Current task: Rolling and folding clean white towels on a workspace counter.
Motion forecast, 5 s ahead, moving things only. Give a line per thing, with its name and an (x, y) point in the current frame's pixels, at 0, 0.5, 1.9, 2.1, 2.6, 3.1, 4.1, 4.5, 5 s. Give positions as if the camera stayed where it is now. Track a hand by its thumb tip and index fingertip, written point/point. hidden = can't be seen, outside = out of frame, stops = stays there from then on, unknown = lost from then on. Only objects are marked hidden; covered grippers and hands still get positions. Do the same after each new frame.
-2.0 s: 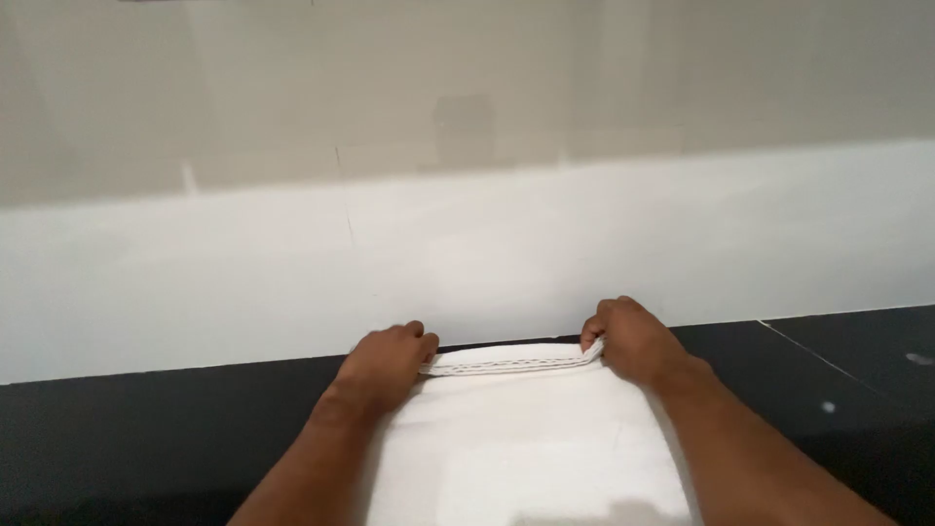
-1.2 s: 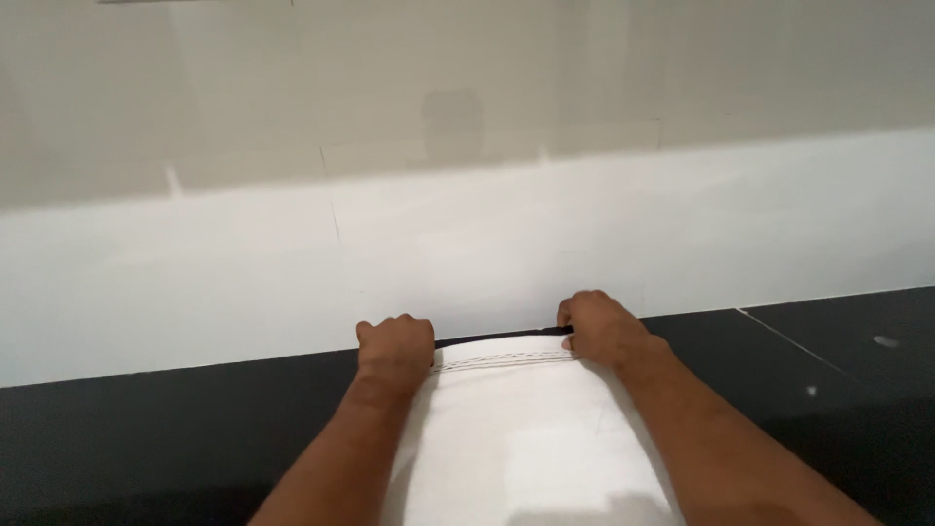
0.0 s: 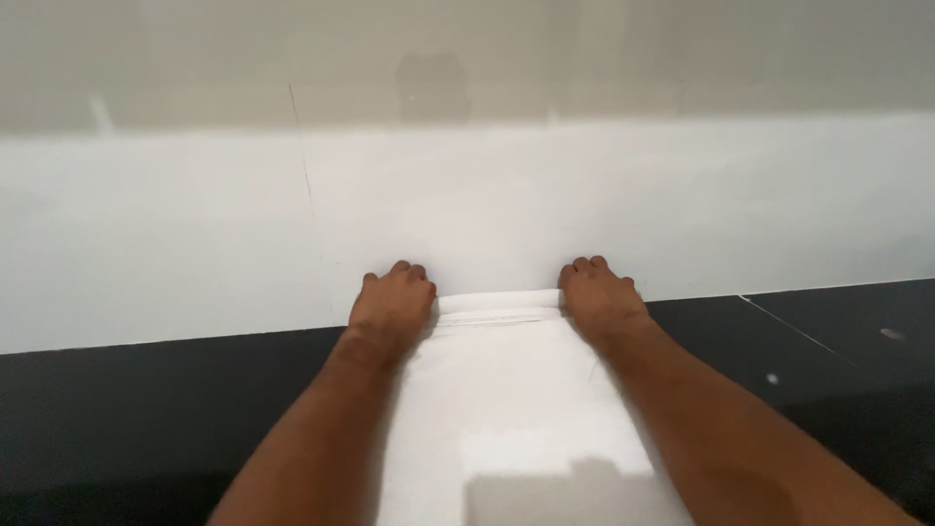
white towel: (514, 412) (512, 411) (516, 406) (516, 406) (509, 409) (507, 412) (515, 408) (517, 405) (513, 391)
left hand: (416, 310)/(416, 306) (401, 306)/(409, 301) (447, 330)/(435, 308) (442, 319)/(444, 298) (444, 309)/(443, 288) (389, 313)/(397, 306) (471, 301)/(475, 292) (473, 302)/(476, 302) (449, 298)/(458, 300)
right hand: (581, 298)/(577, 287) (581, 308)/(562, 294) (570, 298)/(563, 295) (562, 299)/(539, 291) (552, 310)/(540, 299) (553, 316)/(541, 308) (554, 312)/(551, 306) (561, 310)/(550, 308) (573, 309)/(543, 287)

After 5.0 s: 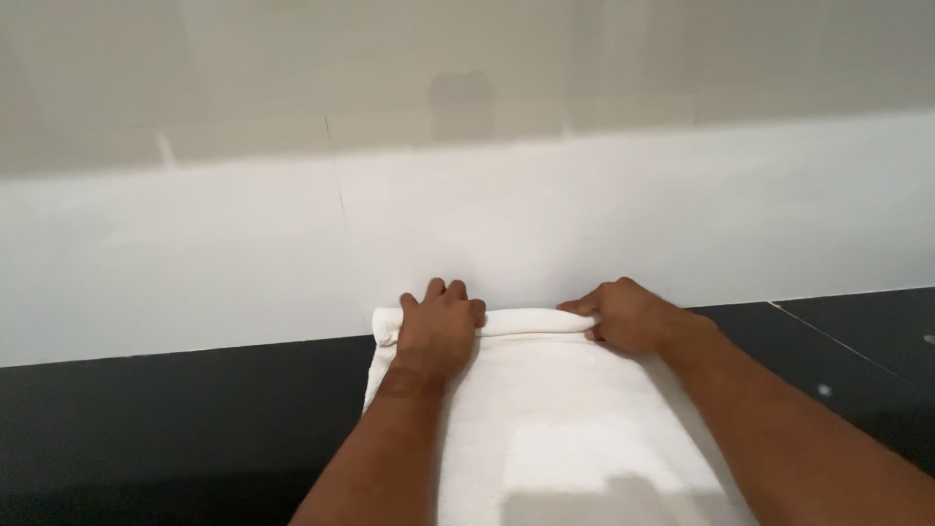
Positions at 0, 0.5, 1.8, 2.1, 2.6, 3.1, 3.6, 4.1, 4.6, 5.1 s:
white towel: (535, 418) (535, 412) (537, 414) (540, 417) (544, 423) (551, 435) (544, 424) (532, 426) (543, 423) (545, 418)
left hand: (468, 324)/(476, 325) (429, 323)/(437, 316) (487, 306)/(474, 307) (494, 331)/(486, 323) (497, 351)/(502, 321) (506, 322)/(511, 314) (490, 338)/(498, 309) (447, 326)/(444, 311) (433, 340)/(433, 319) (435, 346)/(442, 313)
right hand: (593, 333)/(562, 311) (606, 321)/(587, 314) (579, 331)/(561, 313) (580, 330)/(569, 315) (582, 342)/(580, 324) (578, 335)/(570, 323) (580, 329)/(569, 310) (581, 339)/(564, 315) (614, 336)/(600, 316) (618, 326)/(597, 304)

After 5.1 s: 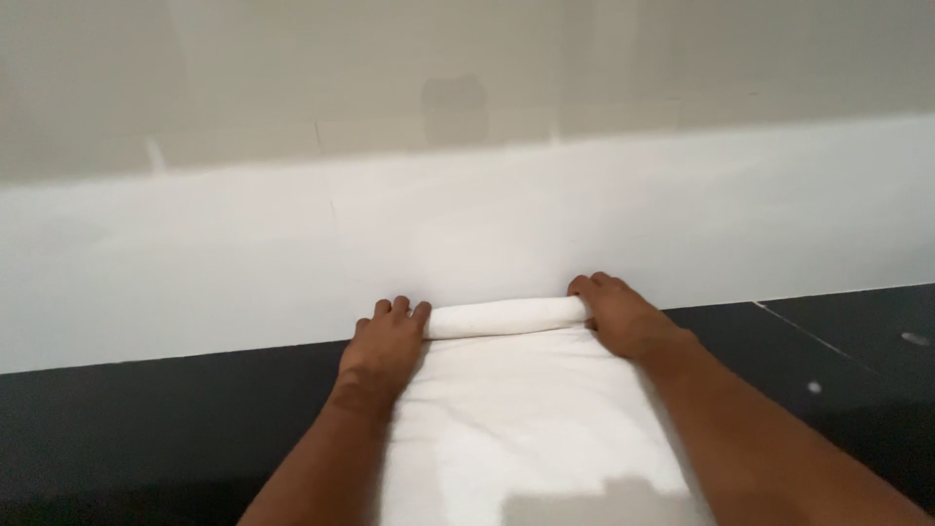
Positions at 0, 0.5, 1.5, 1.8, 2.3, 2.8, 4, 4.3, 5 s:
white towel: (520, 415) (506, 412) (496, 416) (486, 415) (492, 425) (498, 413) (508, 391) (514, 389) (506, 401)
left hand: (409, 342)/(417, 308) (383, 350)/(394, 316) (420, 322)/(419, 306) (461, 324)/(453, 318) (454, 325)/(457, 315) (464, 330)/(468, 315) (431, 321)/(438, 300) (429, 341)/(439, 304) (435, 332)/(437, 306)
right hand: (595, 321)/(574, 298) (594, 332)/(583, 304) (552, 322)/(570, 324) (547, 323)/(538, 309) (544, 332)/(540, 313) (550, 334)/(539, 317) (562, 331)/(548, 306) (575, 331)/(563, 306) (561, 320)/(560, 303)

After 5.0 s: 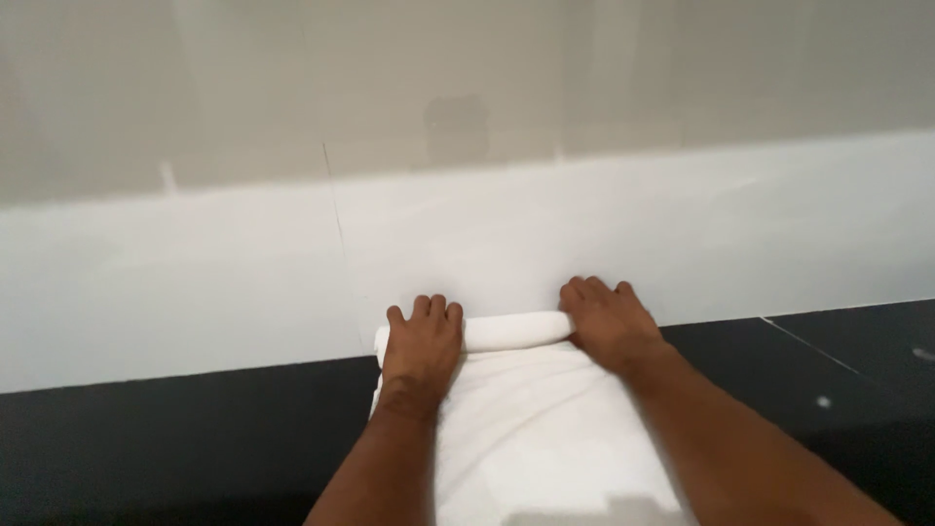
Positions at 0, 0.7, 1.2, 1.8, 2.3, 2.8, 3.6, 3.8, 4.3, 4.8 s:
white towel: (529, 421) (509, 438) (518, 445) (541, 412) (555, 449) stops
left hand: (442, 347)/(444, 320) (409, 367)/(407, 327) (404, 386)/(408, 332) (489, 359)/(446, 339) (497, 362)/(444, 330) (528, 370)/(514, 353) (548, 403)/(514, 365) (465, 391)/(435, 368) (525, 399)/(498, 373) (527, 401)/(498, 372)
right hand: (573, 330)/(571, 313) (592, 350)/(567, 320) (599, 341)/(598, 314) (573, 358)/(592, 334) (538, 394)/(544, 359) (543, 401)/(547, 365) (561, 395)/(561, 363) (561, 394)/(565, 361) (564, 389)/(564, 359) (569, 391)/(568, 357)

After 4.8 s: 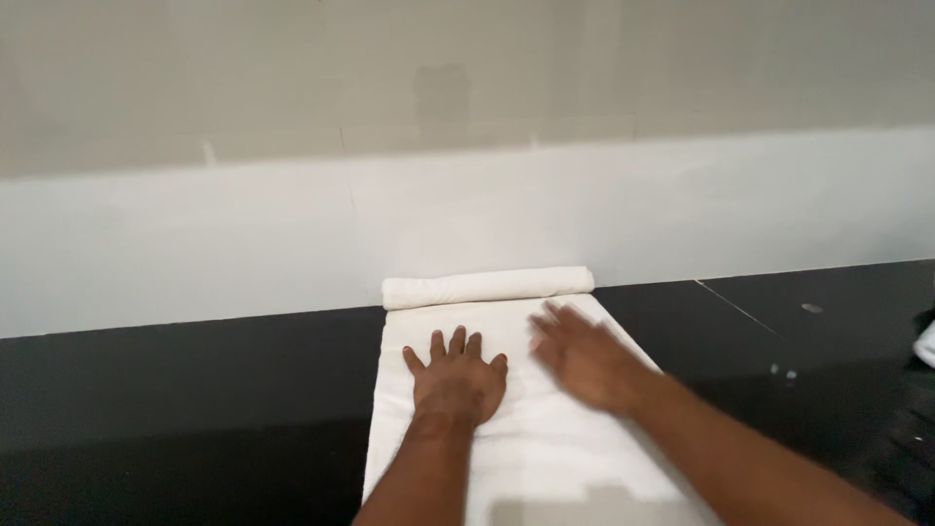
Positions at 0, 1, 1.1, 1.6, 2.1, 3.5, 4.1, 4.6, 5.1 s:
white towel: (520, 400) (520, 400) (520, 400) (520, 400) (520, 400) (520, 400) (520, 400) (503, 370) (499, 361)
left hand: (498, 359)/(474, 334) (464, 359)/(440, 337) (408, 409)/(396, 358) (519, 390)/(498, 361) (461, 380)/(443, 351) (547, 398)/(530, 361) (498, 410)/(475, 426) (417, 297)/(424, 287) (414, 301)/(417, 290)
right hand: (536, 350)/(539, 322) (537, 373)/(546, 345) (537, 371)/(546, 343) (536, 367)/(540, 338) (533, 367)/(538, 340) (563, 427)/(563, 388) (564, 425)/(563, 389) (564, 290)/(551, 283) (555, 294)/(551, 274)

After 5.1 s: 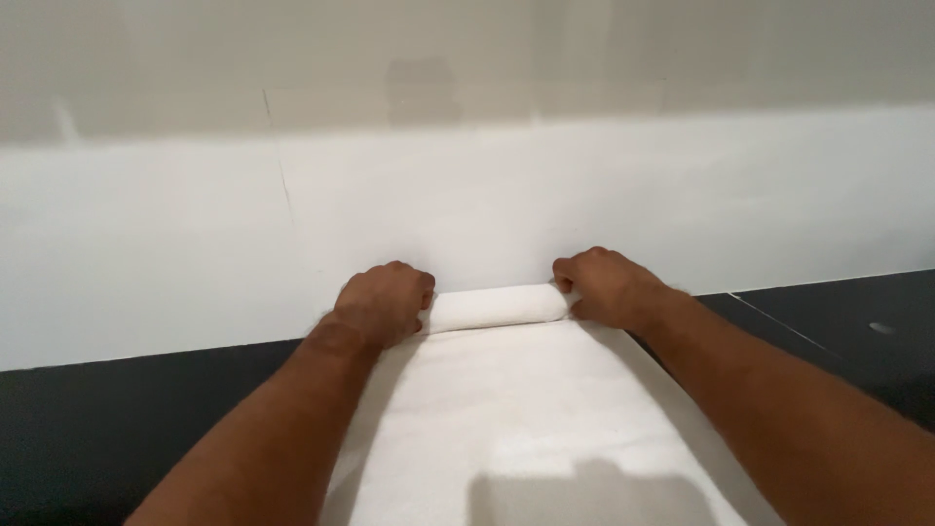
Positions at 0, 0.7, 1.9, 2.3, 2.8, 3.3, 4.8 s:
white towel: (514, 409) (521, 405) (529, 407) (527, 415) (519, 395) (512, 383) (515, 380)
left hand: (411, 324)/(415, 310) (423, 320)/(428, 307) (441, 321)/(439, 295) (436, 320)/(441, 297) (450, 322)/(449, 306) (439, 302)/(435, 298) (475, 309)/(485, 290)
right hand: (575, 318)/(570, 295) (585, 308)/(576, 297) (582, 316)/(569, 290) (579, 303)/(573, 283) (574, 298)/(573, 286) (577, 301)/(566, 295) (526, 318)/(529, 294)

